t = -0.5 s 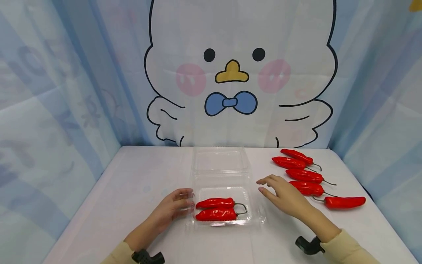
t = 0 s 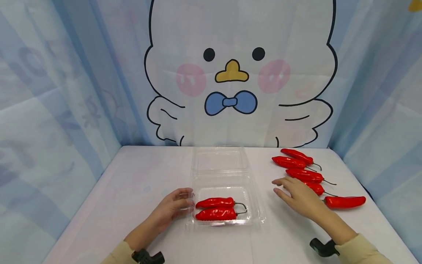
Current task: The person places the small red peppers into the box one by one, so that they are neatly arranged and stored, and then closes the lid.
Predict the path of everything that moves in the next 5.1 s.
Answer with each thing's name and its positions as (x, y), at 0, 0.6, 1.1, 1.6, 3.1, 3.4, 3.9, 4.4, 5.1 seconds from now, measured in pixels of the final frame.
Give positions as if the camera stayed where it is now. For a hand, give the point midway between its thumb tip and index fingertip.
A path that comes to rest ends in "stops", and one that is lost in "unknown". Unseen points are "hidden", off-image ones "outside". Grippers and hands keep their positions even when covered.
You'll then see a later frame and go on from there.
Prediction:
red chili pepper: (311, 188) (311, 188) (301, 187) (304, 188) (295, 187) (293, 187) (291, 186) stops
right hand: (273, 188) (289, 187) (303, 188) (309, 190) (301, 190) (298, 188) (295, 188) stops

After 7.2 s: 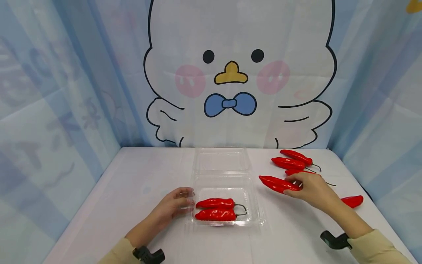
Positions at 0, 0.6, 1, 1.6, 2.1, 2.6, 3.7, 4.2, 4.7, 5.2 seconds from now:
red chili pepper: (280, 185) (270, 184) (263, 184) (251, 185) (241, 184) (234, 185) (225, 191) (220, 191) (215, 192) (216, 192)
right hand: (285, 187) (275, 185) (268, 184) (256, 184) (247, 184) (241, 185) (231, 190) (230, 190) (227, 189) (234, 182)

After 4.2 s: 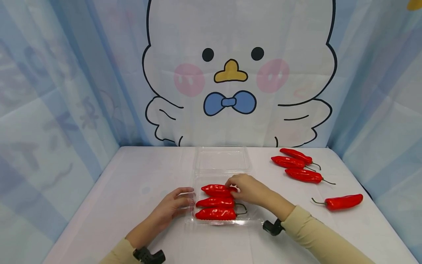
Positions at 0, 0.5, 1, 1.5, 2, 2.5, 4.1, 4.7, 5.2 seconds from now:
right hand: (230, 189) (227, 188) (234, 181) (243, 183) (252, 184) (262, 186) (315, 196) (348, 205) (343, 210)

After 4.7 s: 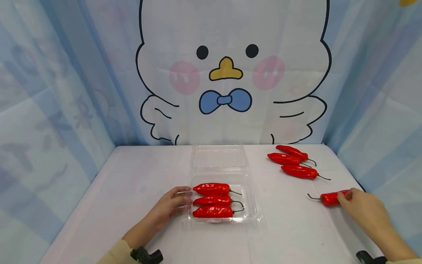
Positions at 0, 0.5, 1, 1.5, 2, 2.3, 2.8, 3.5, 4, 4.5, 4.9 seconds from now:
red chili pepper: (336, 197) (336, 195) (329, 192) (330, 191) (335, 187) (335, 186) (329, 183) (310, 181) (300, 181) (293, 182) (286, 181)
right hand: (343, 200) (338, 205) (336, 200) (336, 199) (339, 193) (340, 193) (334, 188) (317, 183) (310, 180) (302, 179) (296, 178)

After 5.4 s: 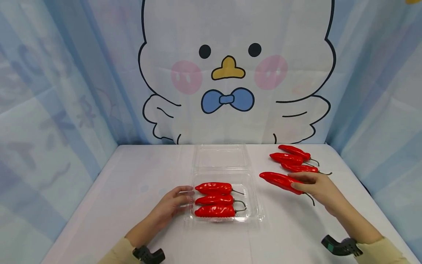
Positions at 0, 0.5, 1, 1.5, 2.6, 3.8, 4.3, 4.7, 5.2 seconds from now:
red chili pepper: (282, 182) (275, 183) (267, 186) (258, 189) (235, 200) (217, 208) stops
right hand: (291, 179) (283, 180) (275, 182) (267, 183) (245, 191) (228, 203) (224, 203) stops

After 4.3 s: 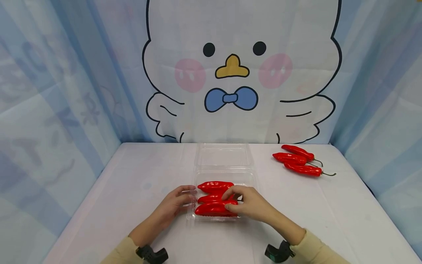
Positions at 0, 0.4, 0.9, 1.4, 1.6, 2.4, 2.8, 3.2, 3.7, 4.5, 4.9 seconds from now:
right hand: (226, 202) (227, 201) (227, 199) (230, 194) (232, 192) (242, 186) (250, 184) (253, 181) (262, 176) (280, 171) (289, 169)

